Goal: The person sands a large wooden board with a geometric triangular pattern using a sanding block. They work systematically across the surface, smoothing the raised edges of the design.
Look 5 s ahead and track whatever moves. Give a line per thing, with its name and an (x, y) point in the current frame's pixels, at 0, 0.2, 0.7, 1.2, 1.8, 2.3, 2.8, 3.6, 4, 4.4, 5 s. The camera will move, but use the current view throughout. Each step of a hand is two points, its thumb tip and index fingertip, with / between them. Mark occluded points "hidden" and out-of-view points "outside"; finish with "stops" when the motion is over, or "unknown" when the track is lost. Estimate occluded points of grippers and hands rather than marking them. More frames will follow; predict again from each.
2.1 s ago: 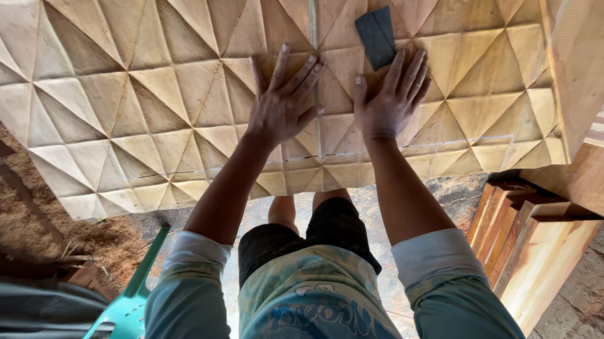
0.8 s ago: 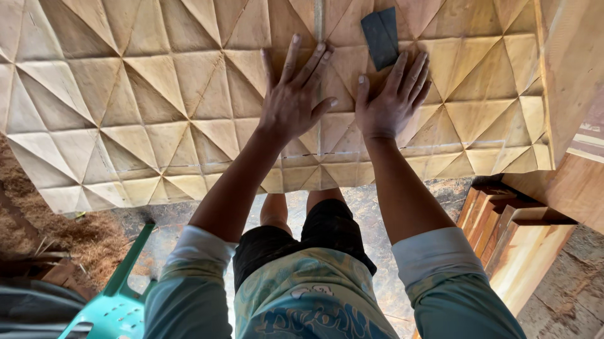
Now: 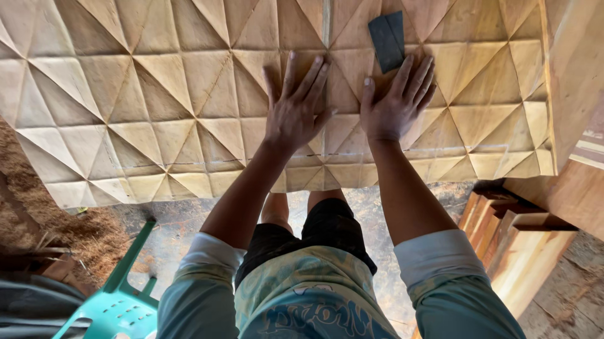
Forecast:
small reddish-brown sanding block: (319, 68) hidden hidden hidden (319, 111) (303, 114) (319, 115) (321, 99) (314, 110) (314, 92) (313, 109)
left hand: (334, 112)/(324, 66) (324, 139)/(313, 95) (302, 148)/(322, 114) (277, 143)/(307, 115) (292, 147)/(323, 115) (283, 150)/(315, 116) (296, 158)/(322, 118) (324, 145)/(327, 94) (318, 146)/(320, 98) (317, 140)/(320, 93) (317, 142)/(319, 93)
right hand: (369, 78)/(413, 58) (371, 75)/(416, 55) (370, 78)/(415, 58) (365, 85)/(408, 69) (368, 81)/(410, 68) (374, 91)/(409, 79) (367, 89)/(393, 85) (373, 96)/(409, 82) (374, 92)/(412, 80) (375, 93)/(416, 79) (375, 90)/(408, 79)

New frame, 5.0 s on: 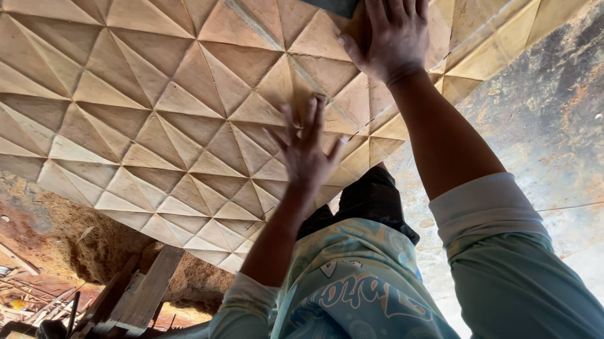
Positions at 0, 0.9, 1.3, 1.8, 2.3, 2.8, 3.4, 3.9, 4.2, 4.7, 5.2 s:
small reddish-brown sanding block: (318, 103) (305, 93) (310, 101) (295, 73) (297, 75) (298, 82) (290, 78) (303, 101) (310, 121) (310, 108) (293, 84)
left hand: (344, 125)/(310, 87) (344, 119)/(305, 90) (348, 126)/(309, 94) (349, 109)/(300, 83) (351, 104)/(303, 76) (352, 108)/(304, 81) (347, 104)/(297, 83) (232, 128)/(200, 143) (232, 129)/(202, 146) stops
right hand: (352, 32)/outside (353, 33)/outside (354, 37)/outside (350, 38)/outside (348, 34)/outside (345, 35)/outside (333, 37)/outside (320, 85)/(319, 37) (316, 139)/(303, 102) (313, 116)/(299, 87) (318, 107)/(299, 82)

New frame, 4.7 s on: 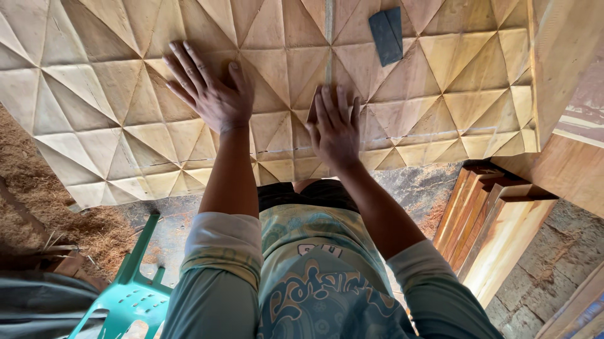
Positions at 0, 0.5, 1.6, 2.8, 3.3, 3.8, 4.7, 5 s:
small reddish-brown sanding block: (314, 105) (317, 76) (317, 72) (314, 88) (317, 100) (320, 110) (359, 103) (342, 100)
right hand: (308, 113)/(320, 82) (316, 110)/(322, 79) (294, 111)/(322, 76) (292, 111)/(322, 76) (309, 114)/(319, 91) (328, 123)/(327, 112) (354, 105)/(358, 106) (339, 113)/(343, 95)

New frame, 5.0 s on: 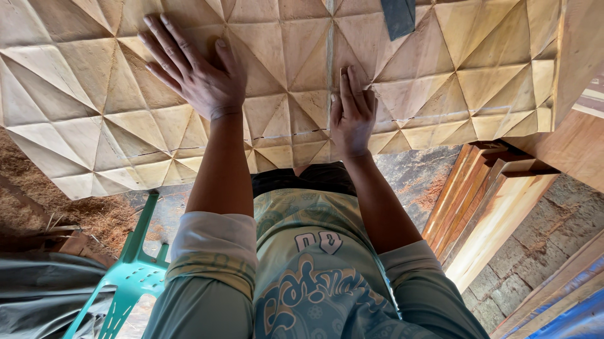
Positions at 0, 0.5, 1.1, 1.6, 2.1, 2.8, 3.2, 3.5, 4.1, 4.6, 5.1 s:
small reddish-brown sanding block: (343, 81) (339, 69) (341, 38) (399, 58) (356, 44) (406, 92) stops
dark gray folded sandpaper: (399, 15) (399, 15) (399, 15) (399, 15) (388, 30) (357, 103) (375, 101) (358, 86) (348, 56) (342, 73) (329, 57)
left hand: (215, 36)/(160, 18) (217, 35)/(159, 16) (217, 35)/(162, 16) (219, 29)/(162, 9) (215, 28)/(157, 7) (210, 24)/(151, 1) (214, 26)/(156, 4) stops
right hand: (340, 96)/(344, 76) (337, 78)/(337, 53) (337, 73)/(337, 46) (401, 64)/(410, 48) (370, 57)/(375, 44) (353, 119)/(372, 99) (367, 111)/(375, 96) (351, 89)/(354, 79) (313, 100)/(345, 62) (317, 103)/(339, 60) (312, 94)/(332, 52)

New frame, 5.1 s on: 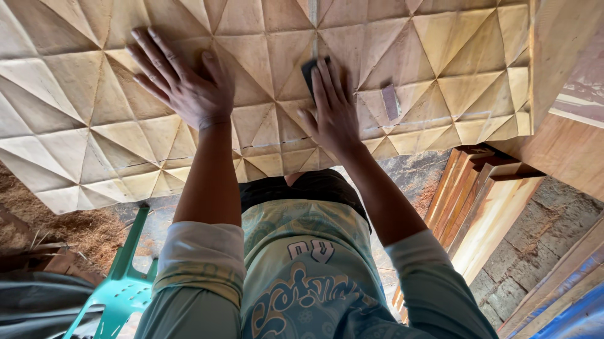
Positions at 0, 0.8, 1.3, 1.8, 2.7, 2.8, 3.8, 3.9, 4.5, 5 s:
dark gray folded sandpaper: (315, 73) (316, 70) (336, 73) (336, 91) (333, 65) (332, 53) (333, 115) (335, 87) (333, 125) (343, 118)
right hand: (301, 108)/(318, 69) (295, 115)/(322, 78) (300, 117)/(330, 77) (303, 117)/(328, 74) (290, 105)/(325, 64) (293, 106)/(327, 66) (296, 140)/(327, 103) (297, 134)/(328, 99) (294, 145)/(329, 109) (299, 140)/(339, 108)

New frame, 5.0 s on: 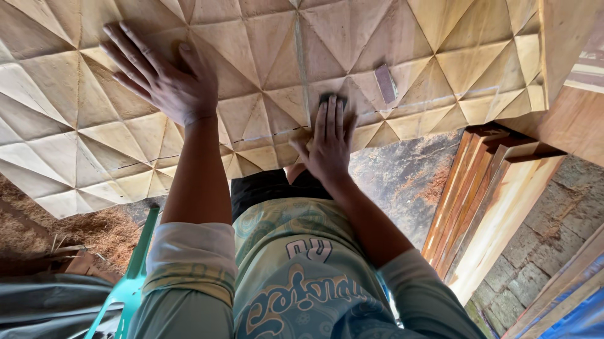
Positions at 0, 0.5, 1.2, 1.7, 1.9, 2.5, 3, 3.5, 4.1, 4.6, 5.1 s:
dark gray folded sandpaper: (331, 105) (337, 76) (345, 93) (339, 114) (345, 94) (342, 112) (352, 84) (343, 120) (343, 99) (310, 128) (270, 101)
left hand: (177, 39)/(114, 22) (176, 37)/(115, 24) (174, 40)/(112, 18) (174, 37)/(112, 18) (173, 36)/(113, 19) (174, 37)/(113, 20) (173, 36)/(113, 19) (176, 35)/(115, 14) (173, 33)/(115, 13) (159, 23)/(91, 7) (153, 12)/outside
right hand: (290, 131)/(326, 94) (282, 129)/(326, 93) (297, 141)/(335, 106) (295, 142)/(336, 108) (296, 137)/(338, 105) (295, 135)/(338, 101) (298, 131)/(342, 101) (296, 142)/(337, 110) (296, 138)/(337, 104) (284, 170)/(306, 129) (289, 130)/(313, 86)

